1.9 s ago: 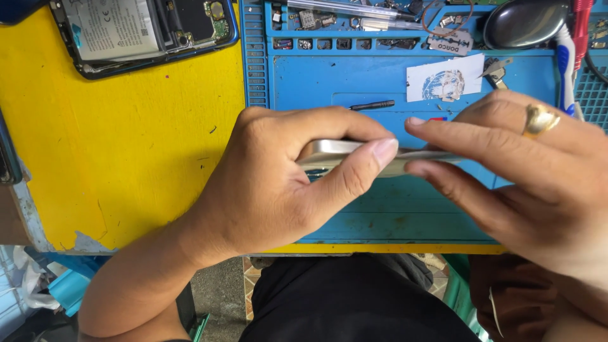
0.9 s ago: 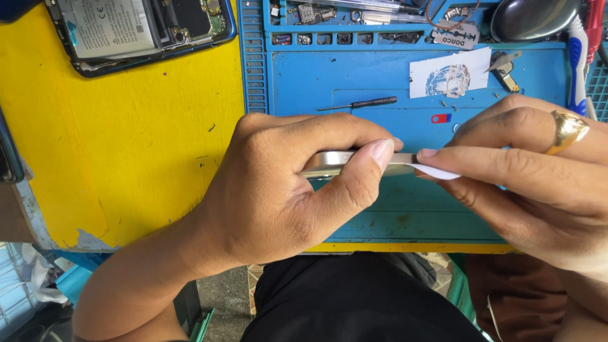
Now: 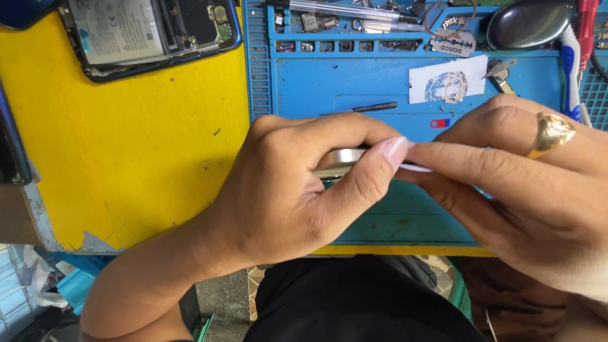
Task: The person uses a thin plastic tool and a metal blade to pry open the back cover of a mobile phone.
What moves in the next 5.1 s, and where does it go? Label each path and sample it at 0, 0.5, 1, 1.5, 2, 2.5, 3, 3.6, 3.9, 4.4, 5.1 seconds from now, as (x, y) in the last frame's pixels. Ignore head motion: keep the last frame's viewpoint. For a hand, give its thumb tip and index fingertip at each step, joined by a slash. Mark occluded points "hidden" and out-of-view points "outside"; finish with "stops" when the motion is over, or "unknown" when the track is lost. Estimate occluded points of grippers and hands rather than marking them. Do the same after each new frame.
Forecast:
cream-gold Realme smartphone: (361, 161) (383, 161) (389, 151) (408, 125) (396, 67) (372, 79) (368, 92) (343, 103) (337, 100) (327, 106) (318, 102)
thin white plastic pry card: (414, 167) (459, 143) (455, 112) (500, 81) (489, 80) (467, 110) (460, 124) (442, 136) (433, 152) (434, 172) (422, 168)
left hand: (394, 152)/(397, 164) (365, 103)/(400, 143) (349, 75)/(376, 104) (260, 19)/(377, 27) (277, 61)/outside (276, 80)/(339, 10) (282, 80)/(332, 15) (262, 85)/(351, 10) (236, 88)/(354, 6) (215, 95)/outside (208, 89)/(333, 8)
right hand: (411, 174)/(402, 144) (452, 153)/(447, 116) (453, 133)/(439, 80) (476, 128)/(467, 69) (464, 114)/(454, 75) (446, 126)/(441, 106) (445, 136)/(434, 116) (429, 152)/(415, 135) (419, 169)/(408, 154) (421, 192)/(409, 179) (412, 185)/(395, 168)

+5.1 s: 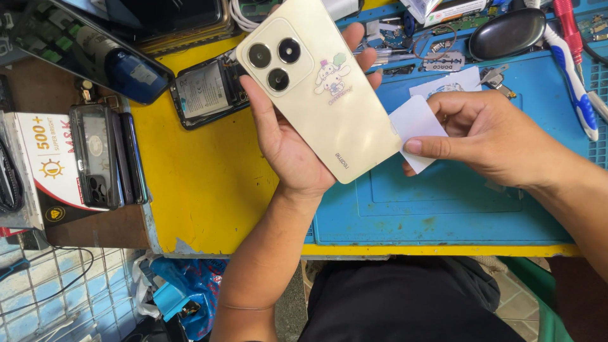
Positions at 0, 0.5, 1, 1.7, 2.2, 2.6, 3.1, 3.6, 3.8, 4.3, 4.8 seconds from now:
cream-gold Realme smartphone: (319, 87) (316, 89) (313, 91) (313, 98) (352, 145) (349, 172) (348, 167) (353, 163) (356, 160) (352, 163) (350, 173)
thin white plastic pry card: (418, 134) (415, 140) (413, 141) (414, 150) (486, 140) (457, 188) (460, 182) (450, 179) (451, 180) (468, 173) (510, 150)
left hand: (244, 83)/(323, 25) (241, 83)/(315, 25) (237, 91)/(313, 26) (232, 98)/(306, 31) (320, 153)/(309, 135) (323, 180)/(314, 161) (324, 171)/(312, 152) (394, 172)/(404, 171) (395, 174)/(409, 171) (400, 176)/(411, 182) (394, 190)/(405, 202)
right hand: (410, 148)/(397, 139) (406, 148)/(385, 136) (408, 148)/(388, 134) (404, 160)/(386, 148) (450, 160)/(449, 134) (421, 195)/(422, 174) (428, 189)/(431, 175) (443, 180)/(439, 174) (445, 183)/(442, 177) (461, 190)/(452, 185) (486, 192)/(495, 162)

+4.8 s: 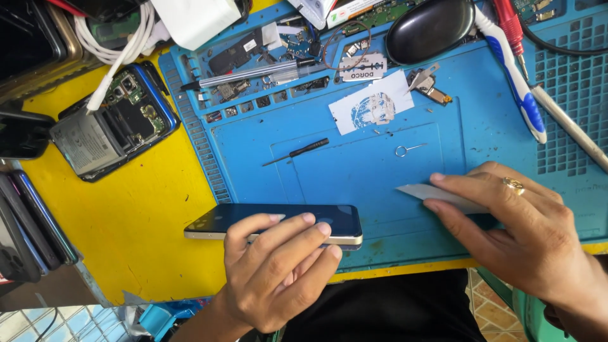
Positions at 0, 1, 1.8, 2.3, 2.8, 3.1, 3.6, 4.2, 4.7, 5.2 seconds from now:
cream-gold Realme smartphone: (274, 225) (254, 235) (256, 232) (258, 228) (259, 229) (258, 227) (268, 233) (269, 237) stops
Dorco metal razor blade: (362, 68) hidden (387, 202) (374, 223) (366, 235) (377, 229) (371, 263) (362, 258) (365, 259) (364, 253)
left hand: (326, 236)/(338, 252) (308, 243)/(321, 258) (313, 244)/(325, 253) (309, 242)/(325, 250) (312, 242)/(327, 252) (311, 237)/(324, 251) (320, 246)/(331, 261) (320, 251)/(333, 264) stops
right hand: (433, 209)/(438, 179) (374, 74)/(375, 62) (401, 196)/(396, 205) (393, 221)/(379, 223) (384, 238)/(373, 231) (387, 238)/(382, 221) (389, 270)/(384, 252) (379, 259)/(373, 245) (386, 259)/(379, 247) (377, 259)/(370, 245)

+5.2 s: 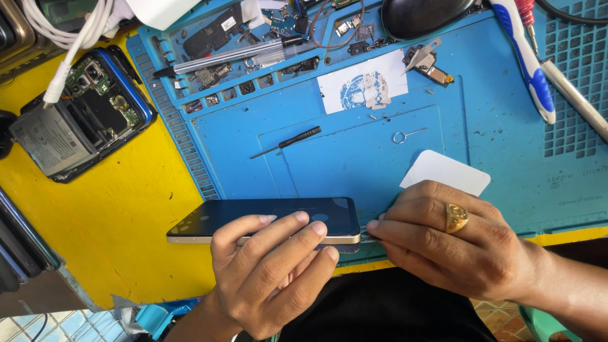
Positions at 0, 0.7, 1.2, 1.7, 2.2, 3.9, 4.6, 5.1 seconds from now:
cream-gold Realme smartphone: (264, 222) (266, 222) (268, 223) (260, 205) (289, 158) (308, 135) (305, 142) (375, 94)
Dorco metal razor blade: (366, 235) (367, 229) (371, 228) (384, 186) (407, 115) (482, 81) hidden hidden
left hand: (321, 238)/(334, 252) (323, 241)/(337, 254) (324, 244)/(335, 256) (307, 212)/(324, 215) (234, 178)/(186, 169) (337, 153)/(257, 149) (353, 144)/(256, 136) (326, 92)/(264, 77)
right hand: (381, 241)/(373, 226) (381, 234)/(375, 220) (389, 233)/(385, 222) (414, 213)/(416, 195) (416, 138)/(421, 112) (491, 116)/(488, 69) unknown

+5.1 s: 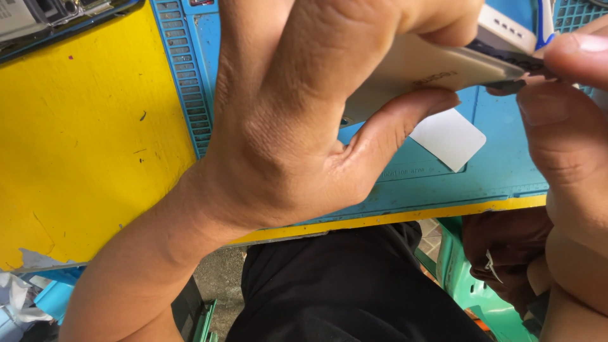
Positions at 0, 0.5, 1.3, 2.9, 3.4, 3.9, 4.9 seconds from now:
cream-gold Realme smartphone: (432, 57) (451, 59) (456, 66) (467, 72) (462, 50) (463, 50) (477, 54)
Dorco metal razor blade: hidden (544, 67) (550, 81) hidden hidden (528, 74) (541, 76)
left hand: (371, 52)/(331, 15) (282, 59)/(255, 43) (295, 62)/(273, 48) (280, 68)/(260, 59) (277, 77)/(257, 69) (284, 77)/(266, 70) (276, 83)/(258, 77)

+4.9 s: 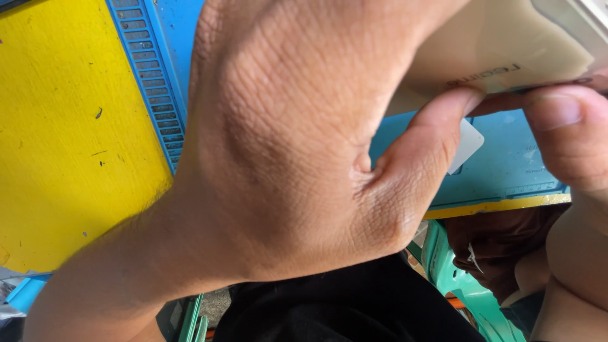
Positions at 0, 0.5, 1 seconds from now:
right hand: (541, 98)/(474, 105) (533, 101)/(470, 98) (527, 100)/(475, 85)

